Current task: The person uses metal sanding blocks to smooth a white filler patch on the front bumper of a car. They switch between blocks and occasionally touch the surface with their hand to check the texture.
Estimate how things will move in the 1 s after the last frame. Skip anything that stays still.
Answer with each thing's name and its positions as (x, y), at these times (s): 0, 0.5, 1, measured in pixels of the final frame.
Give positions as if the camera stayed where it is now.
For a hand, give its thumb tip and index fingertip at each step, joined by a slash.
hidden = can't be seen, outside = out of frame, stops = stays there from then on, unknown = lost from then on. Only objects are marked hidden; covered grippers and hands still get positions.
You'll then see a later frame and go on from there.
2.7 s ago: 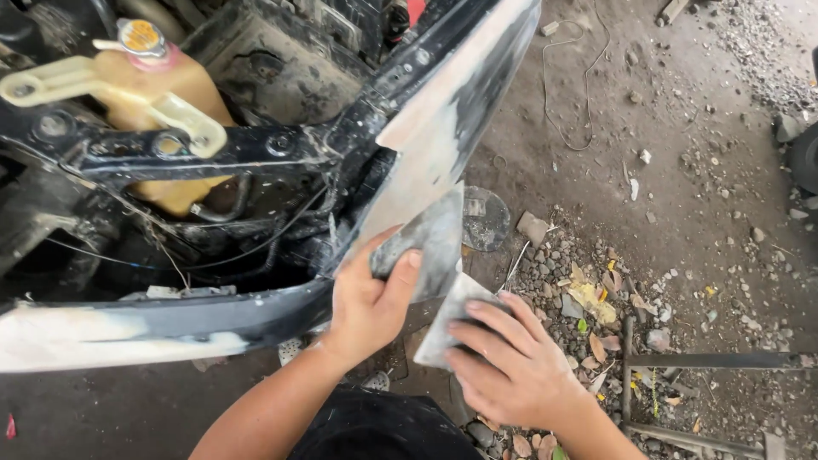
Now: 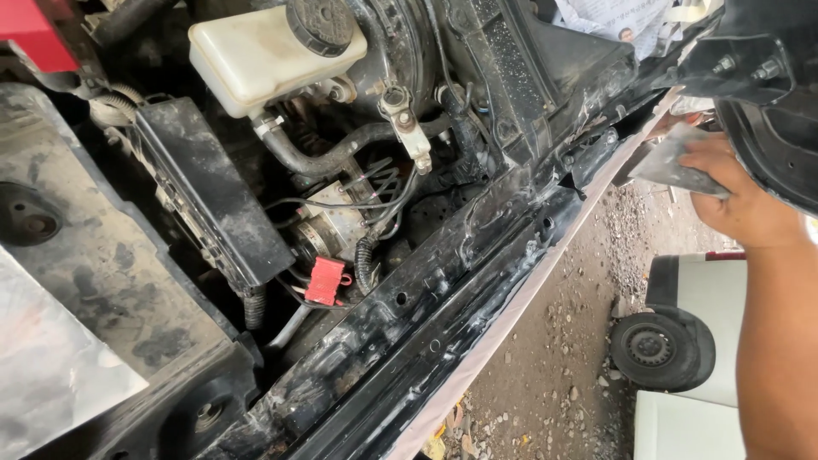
rectangular metal spreader: (677, 160) (597, 144) hidden
right hand: (692, 179)/(684, 168) (622, 175)/(613, 142) (638, 108)/(631, 92)

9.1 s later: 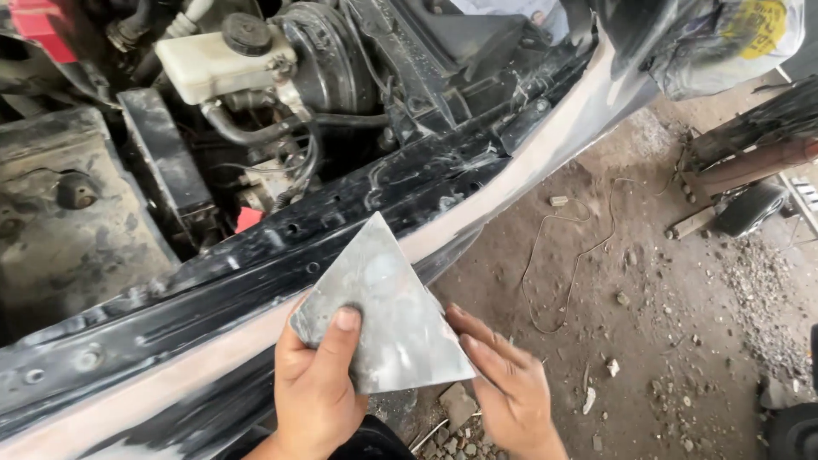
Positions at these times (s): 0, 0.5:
triangular metal plate: (381, 319) (335, 329)
left hand: (344, 313)/(345, 285) (316, 337)/(293, 315)
right hand: (473, 359)/(459, 335) (601, 128)/(593, 91)

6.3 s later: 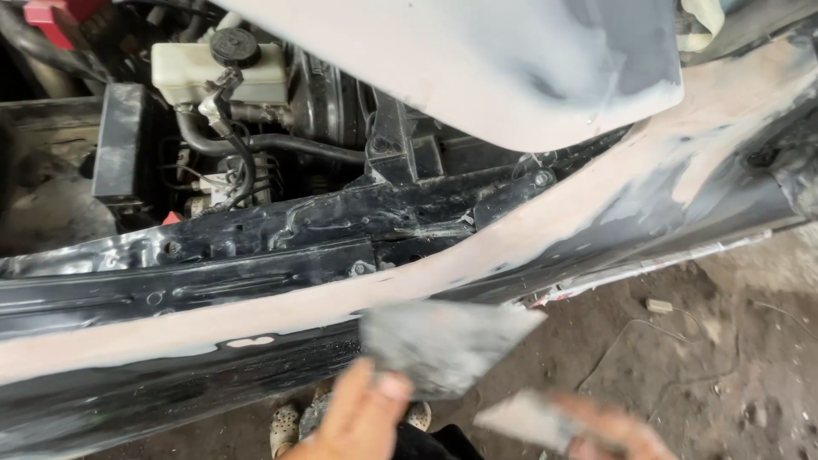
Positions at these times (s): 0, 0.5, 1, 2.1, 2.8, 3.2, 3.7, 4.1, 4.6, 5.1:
triangular metal plate: (435, 342) (384, 360) (374, 357) (193, 367) (437, 356) (425, 366) (373, 416) (359, 371) (444, 328) (423, 323)
rectangular metal spreader: (527, 419) (541, 287) (505, 252) (523, 248) (489, 316) (474, 345) (467, 368) (519, 362) (605, 294) (571, 204)
left hand: (390, 393)/(390, 367) (364, 387)/(368, 342) (355, 383)/(353, 356) (157, 405)/(158, 318) (390, 349)/(406, 345) (417, 395)/(418, 361) (356, 448)/(366, 402) (323, 384)/(332, 369) (416, 332)/(417, 318) (401, 333)/(395, 316)
right hand: (595, 418)/(566, 381) (542, 330)/(539, 283) (508, 294)/(484, 244) (522, 299)/(496, 245) unknown

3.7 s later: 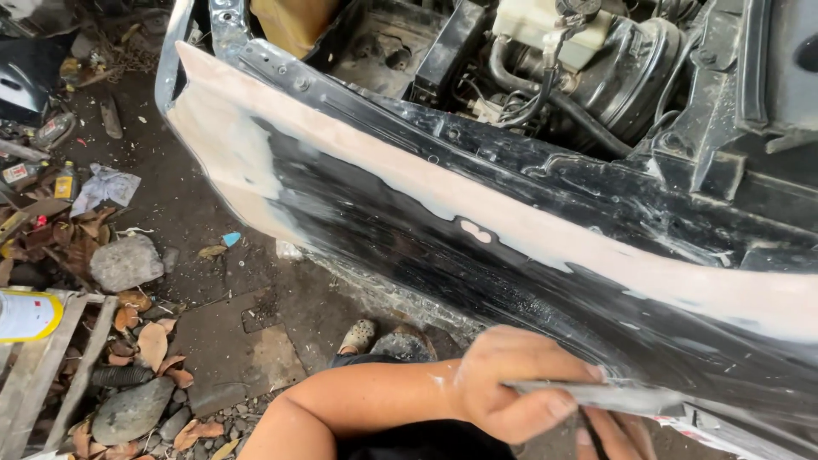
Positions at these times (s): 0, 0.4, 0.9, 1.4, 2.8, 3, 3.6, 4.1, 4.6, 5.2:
triangular metal plate: (601, 394) (561, 351) (645, 379) (612, 360) (694, 366) (724, 387) (618, 343) (607, 337) (602, 327) (590, 331)
rectangular metal spreader: (594, 432) outside outside outside outside outside outside outside outside outside
left hand: (570, 405)/(596, 378) (527, 337)/(534, 332) (618, 361)/(621, 350) (593, 351)/(587, 334) (672, 339)/(684, 326) (686, 375)/(696, 349) (592, 336)/(603, 315) (578, 334)/(590, 315) (573, 325)/(584, 298) (559, 328)/(572, 308)
right hand: (590, 429)/(597, 399) outside/(694, 459) outside outside outside outside/(789, 431) (810, 386)/outside outside (771, 395)/(782, 339) outside

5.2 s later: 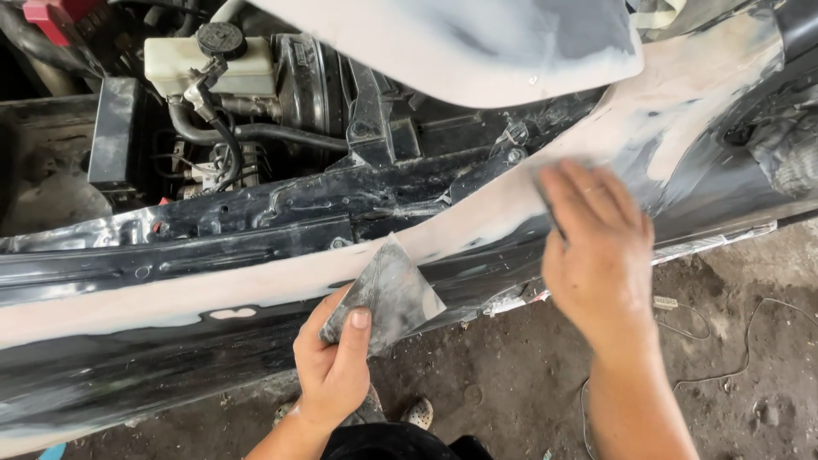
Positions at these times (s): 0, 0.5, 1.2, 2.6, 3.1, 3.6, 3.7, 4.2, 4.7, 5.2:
triangular metal plate: (387, 296) (386, 306) (359, 345) (389, 296) (390, 298) (392, 291) (411, 296) (503, 278) (493, 302) (448, 328)
rectangular metal spreader: (562, 189) (490, 286) (481, 310) (513, 236) (517, 226) (530, 225) (518, 257) (503, 338) (532, 317) (439, 440)
left hand: (359, 315)/(364, 288) (359, 312)/(367, 287) (344, 357)/(342, 318) (360, 310)/(367, 293) (359, 314)/(366, 297) (366, 308)/(373, 288) (380, 307)/(385, 284) (467, 310)/(464, 264) (469, 319)/(486, 293) (434, 304)/(465, 323)
right hand: (557, 226)/(543, 174) (500, 335)/(466, 291) (476, 361)/(451, 327) (508, 278)/(485, 231) (514, 268)/(484, 231) (530, 272)/(493, 236) (523, 304)/(503, 270) (506, 376)/(517, 340) (504, 341)/(496, 329) (454, 458)/(449, 449)

